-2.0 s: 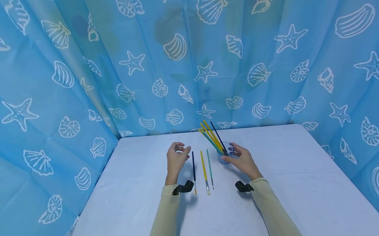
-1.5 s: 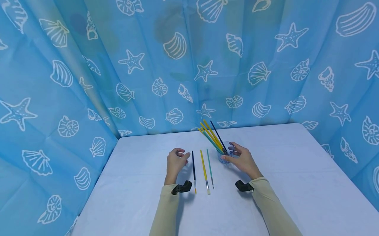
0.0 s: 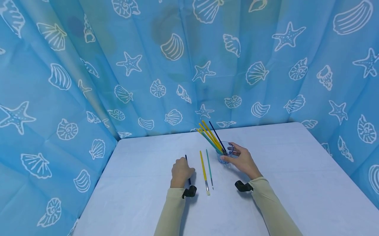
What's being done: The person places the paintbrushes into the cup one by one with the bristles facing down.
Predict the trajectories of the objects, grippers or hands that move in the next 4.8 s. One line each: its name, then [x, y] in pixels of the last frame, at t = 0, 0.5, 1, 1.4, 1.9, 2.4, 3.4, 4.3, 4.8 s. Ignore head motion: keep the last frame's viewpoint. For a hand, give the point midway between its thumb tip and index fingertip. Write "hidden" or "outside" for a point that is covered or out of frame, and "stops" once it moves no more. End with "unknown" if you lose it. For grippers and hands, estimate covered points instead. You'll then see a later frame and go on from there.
dark blue paintbrush: [189, 176] [183, 171] [181, 167] [181, 161] [181, 154] [186, 149] [198, 139] [209, 139] [214, 143]
left hand: [193, 165] [184, 159] [180, 155] [178, 150] [178, 146] [184, 144] [196, 133] [207, 135] [211, 137]

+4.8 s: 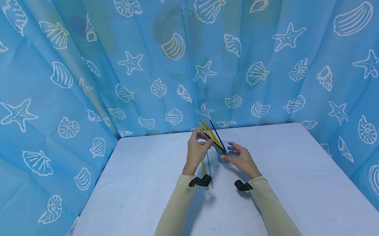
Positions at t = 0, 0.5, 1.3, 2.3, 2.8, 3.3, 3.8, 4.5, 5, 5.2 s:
yellow flat paintbrush: [204, 171] [204, 171] [204, 171] [204, 171] [204, 171] [203, 173] [193, 174] [187, 168] [189, 160] [188, 155]
left hand: [211, 136] [206, 136] [196, 146] [201, 158] [203, 162] [203, 163] [197, 164] [188, 155] [186, 147] [185, 145]

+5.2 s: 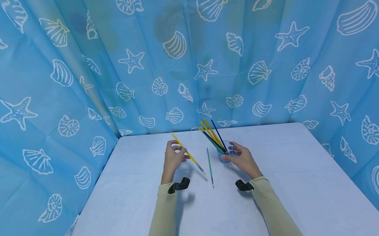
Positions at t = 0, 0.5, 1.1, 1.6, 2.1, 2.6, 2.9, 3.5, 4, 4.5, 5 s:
yellow flat paintbrush: [189, 154] [190, 148] [194, 140] [201, 136] [206, 136] [212, 139] [214, 141] [215, 146] stops
left hand: [185, 144] [185, 139] [191, 133] [198, 130] [203, 129] [210, 132] [212, 134] [206, 132] [193, 132] [194, 144] [203, 153]

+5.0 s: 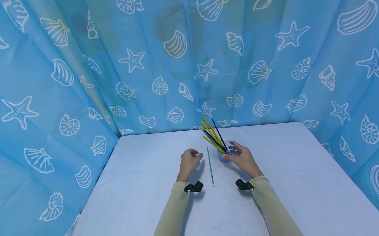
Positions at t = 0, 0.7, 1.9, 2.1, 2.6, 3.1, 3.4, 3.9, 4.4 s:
thin green paintbrush: [210, 167] [210, 167] [200, 170] [199, 170] [192, 167] [189, 159] [188, 154] [189, 147] [195, 141]
left hand: [203, 153] [213, 160] [206, 164] [203, 163] [193, 155] [186, 148] [184, 146] [186, 140] [193, 135]

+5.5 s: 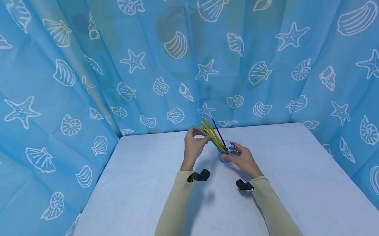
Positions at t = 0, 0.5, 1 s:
thin green paintbrush: [210, 139] [214, 143] [215, 145]

